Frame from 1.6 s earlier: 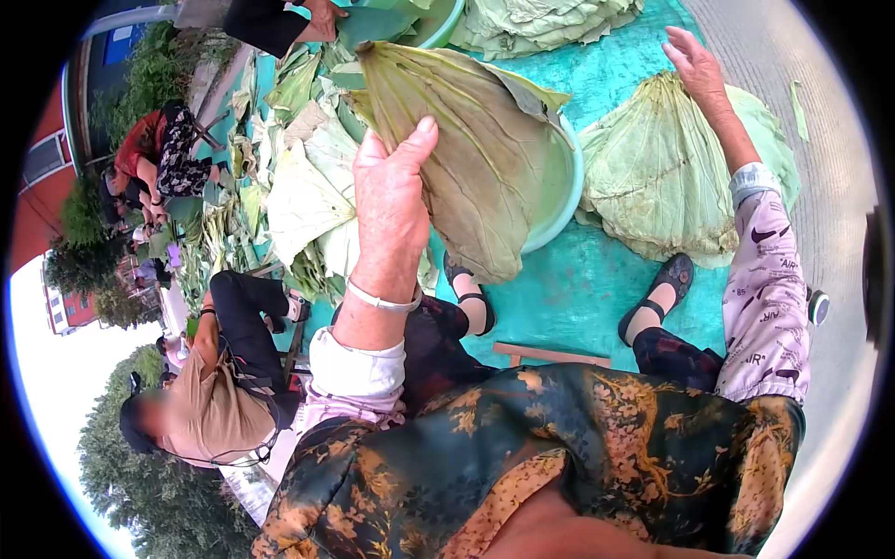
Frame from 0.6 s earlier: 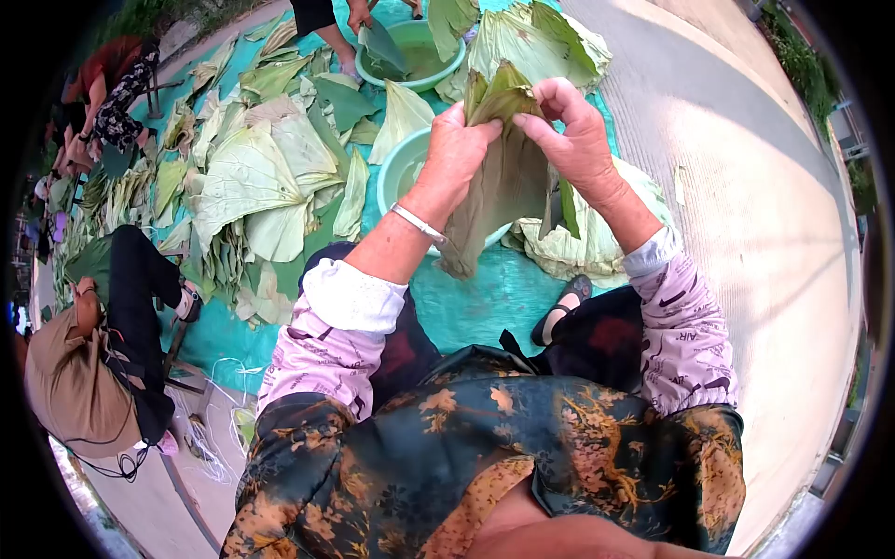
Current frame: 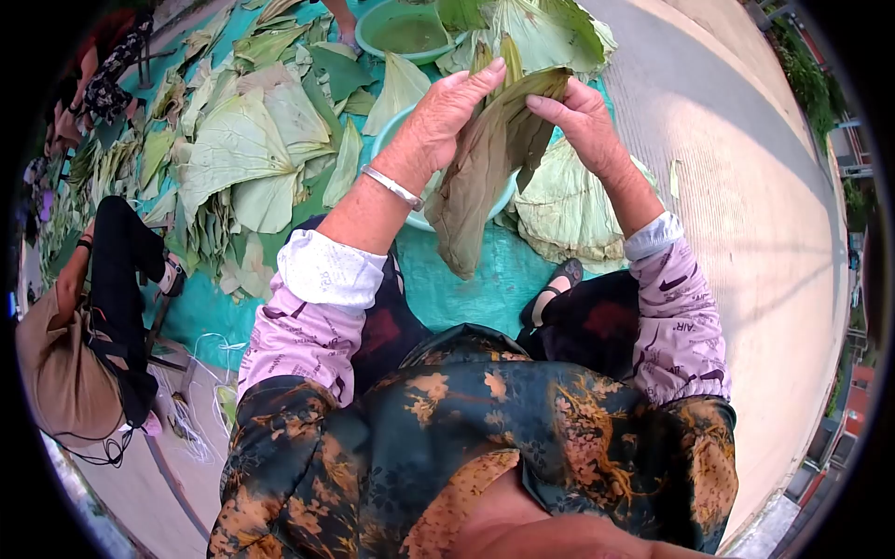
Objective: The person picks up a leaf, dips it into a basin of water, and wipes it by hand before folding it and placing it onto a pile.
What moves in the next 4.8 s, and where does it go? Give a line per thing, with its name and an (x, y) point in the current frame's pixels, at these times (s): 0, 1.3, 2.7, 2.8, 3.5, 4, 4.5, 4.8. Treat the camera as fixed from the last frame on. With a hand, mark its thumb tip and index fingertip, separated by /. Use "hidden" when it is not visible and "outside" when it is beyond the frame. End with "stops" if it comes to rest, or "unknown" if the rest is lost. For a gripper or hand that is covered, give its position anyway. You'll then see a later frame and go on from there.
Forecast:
brownish folded lotus leaf: (487, 168) (525, 154) (501, 160) (500, 160) (489, 147) (536, 136) (645, 229) (624, 222)
light green folded lotus leaf: (503, 67) (365, 150) (399, 186) (395, 183) (393, 165) (399, 126) (438, 114) (452, 117)
green folded lotus leaf with torn edge: hidden hidden hidden hidden hidden (322, 13) (370, 14) (389, 20)
left hand: (505, 75)/(511, 78) (289, 40)/(279, 25) (341, 20)/(330, 2) (337, 16)/(329, 0) (353, 11)/outside (383, 11)/outside (429, 18)/(407, 0) (455, 28)/(425, 6)
right hand: (533, 101)/(524, 88) (575, 109)/(576, 108) (533, 133)/(534, 128) (532, 134)/(532, 129) (542, 122)/(541, 117) (611, 125)/(609, 119) (685, 179)/(684, 171) (659, 176)/(658, 167)

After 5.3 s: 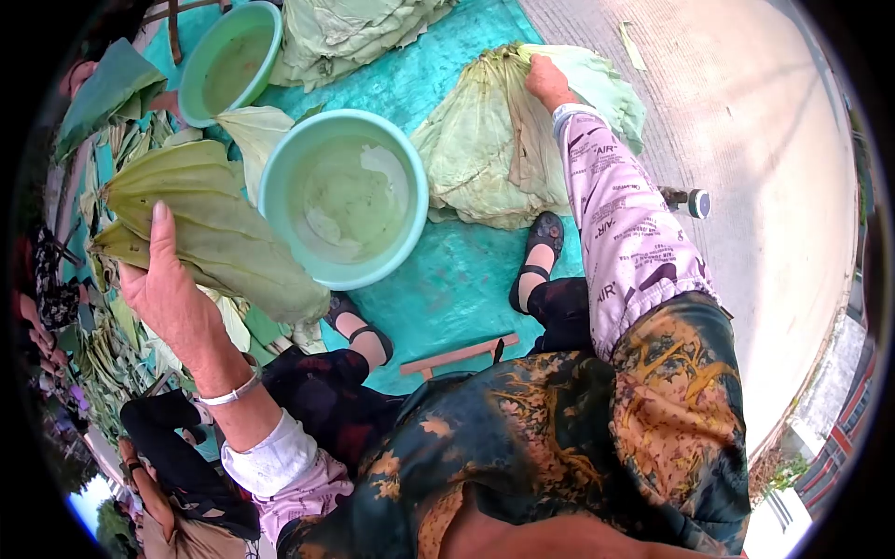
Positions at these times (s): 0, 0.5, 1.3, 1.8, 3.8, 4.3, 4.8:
brownish folded lotus leaf: (534, 147) (526, 142) (443, 204) (443, 204) (443, 204) (443, 204) hidden
light green folded lotus leaf: (224, 224) (281, 201) (361, 154) (387, 185) (408, 134) (492, 173) (508, 156)
green folded lotus leaf with torn edge: (123, 245) (140, 212) (240, 170) (252, 228) (256, 253) (258, 238) (255, 213)
left hand: (158, 205)/(143, 195) (172, 185)/(166, 172) (257, 151)/(255, 133) (193, 161)/(192, 153) (194, 147)/(196, 146) (205, 141)/(208, 142) (191, 155)/(188, 152)
right hand: (532, 71)/(534, 64) (486, 50)/(491, 38) (280, 125)/(279, 112) (328, 132)/(325, 128) (389, 96)/(379, 90) (475, 101)/(468, 100) (496, 103)/(492, 95)

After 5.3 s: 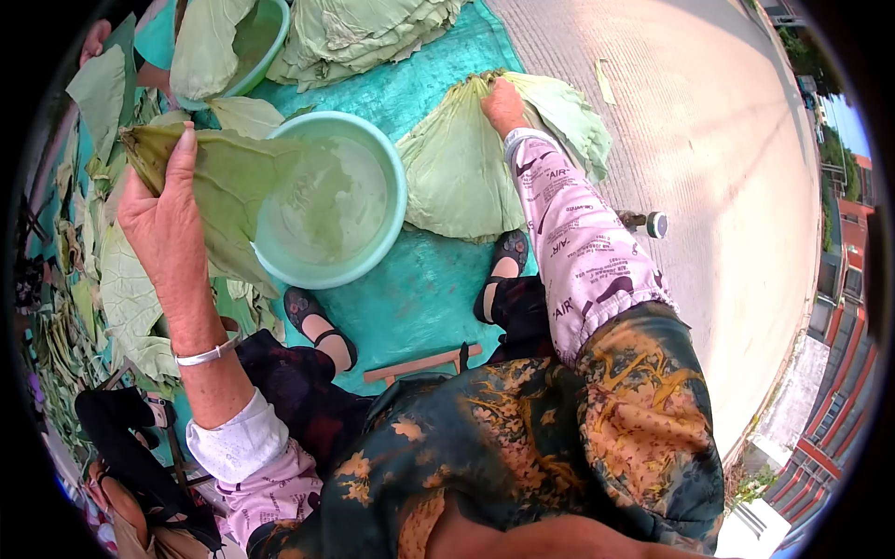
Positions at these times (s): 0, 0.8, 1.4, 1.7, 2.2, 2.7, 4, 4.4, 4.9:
green folded lotus leaf with torn edge: (231, 189) (332, 160) (329, 169) (307, 156) (311, 188) (292, 176) (300, 193) (289, 193) (446, 150)
left hand: (185, 133)/(187, 128) (282, 85)/(283, 80) (265, 90)/(265, 77) (265, 92)/(266, 84) (253, 112)/(252, 114) (349, 167)/(342, 162) (387, 228)/(388, 220) (385, 219)/(389, 215) (397, 204)/(385, 202)
right hand: (486, 95)/(493, 85) (305, 114)/(301, 94) (286, 123)/(273, 98) (274, 122)/(263, 96) (275, 144)/(270, 126) (313, 160)/(308, 148) (325, 139)/(331, 133) (339, 101)/(342, 98) (498, 76)/(493, 76)

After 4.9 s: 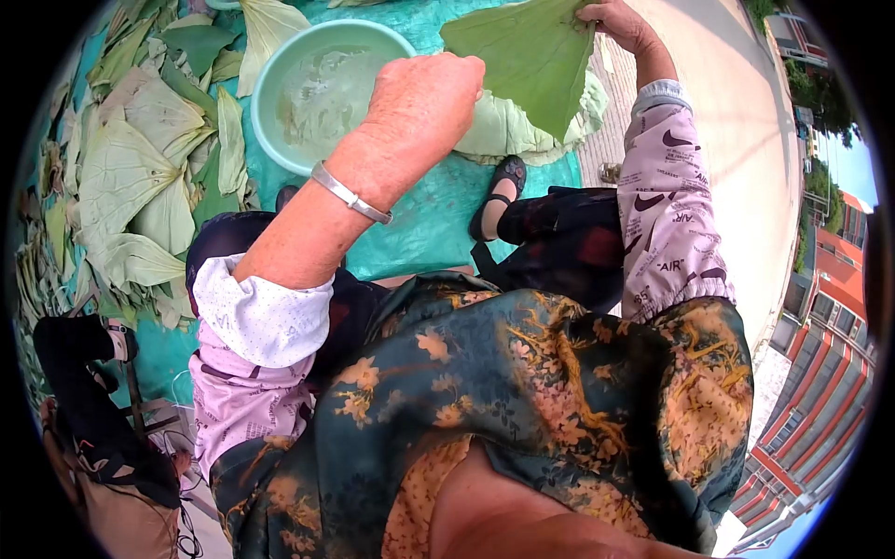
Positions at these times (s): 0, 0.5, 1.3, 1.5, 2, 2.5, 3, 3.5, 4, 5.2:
green folded lotus leaf with torn edge: (531, 59) (584, 105) (617, 116) stops
left hand: (477, 93)/(461, 88) (472, 117)/(464, 104) (488, 125)/(486, 98) (502, 130)/(505, 100) (516, 136)/(512, 110) (538, 92)/(529, 80) (524, 60)/(510, 48) (484, 194)/(478, 186) (598, 145)/(595, 124) (639, 164)/(644, 148)
right hand: (585, 12)/(578, 11) (592, 62)/(583, 55) (561, 50)/(584, 39) (555, 51)/(581, 47) (565, 47)/(580, 51) (551, 21)/(561, 13) (584, 53)/(576, 42) (559, 27)/(549, 15) outside outside

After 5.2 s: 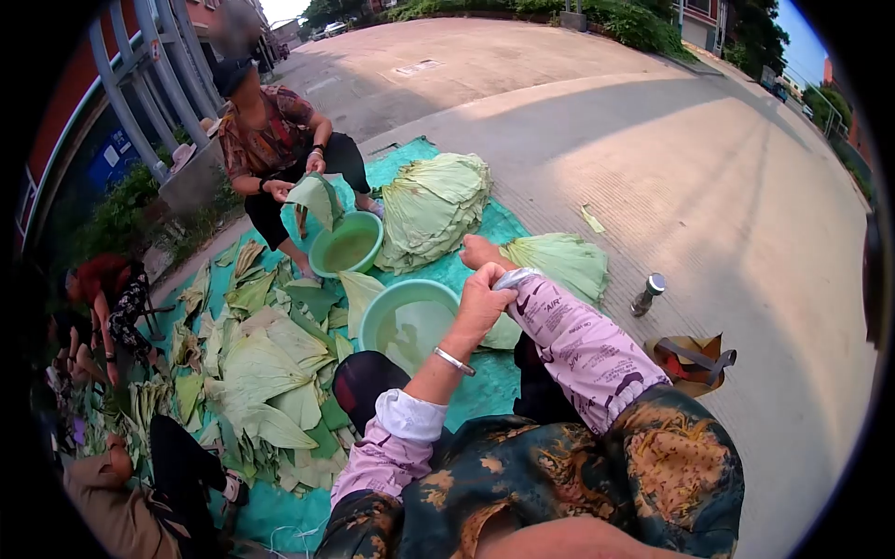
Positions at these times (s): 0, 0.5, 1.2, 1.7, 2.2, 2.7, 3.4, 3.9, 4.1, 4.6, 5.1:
left hand: (513, 291)/(510, 283) (517, 323)/(518, 304) (507, 307)/(518, 299) (496, 320)/(519, 317) (385, 316)/(389, 310) (266, 401)/(272, 336) (276, 500)/(267, 441) (260, 528)/(247, 475) (254, 524)/(240, 470) (240, 517)/(230, 461) (251, 519)/(248, 469)
right hand: (459, 254)/(465, 247) (462, 224)/(460, 226) (380, 211)/(370, 214) (347, 245)/(339, 249) (478, 219)/(461, 200) (513, 229)/(498, 205) (600, 322)/(603, 242) (606, 303)/(611, 224) (599, 288)/(604, 209) (577, 274)/(574, 204) (596, 280)/(598, 219)

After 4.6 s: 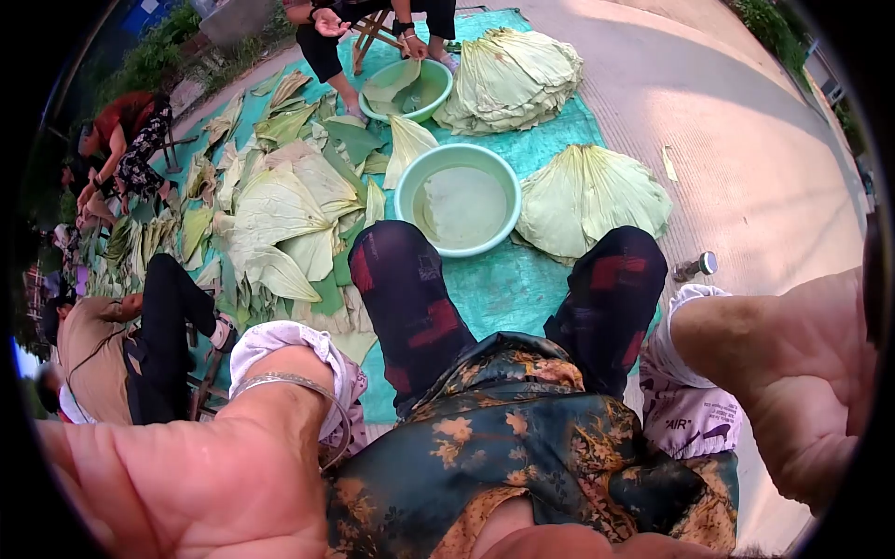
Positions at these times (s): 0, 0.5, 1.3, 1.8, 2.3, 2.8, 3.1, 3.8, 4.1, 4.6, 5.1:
pale veined folded lotus leaves: (273, 210) (273, 210) (273, 210) (273, 210) (273, 210) (273, 210) (273, 210) (263, 220) (252, 229) (262, 260) (252, 249)

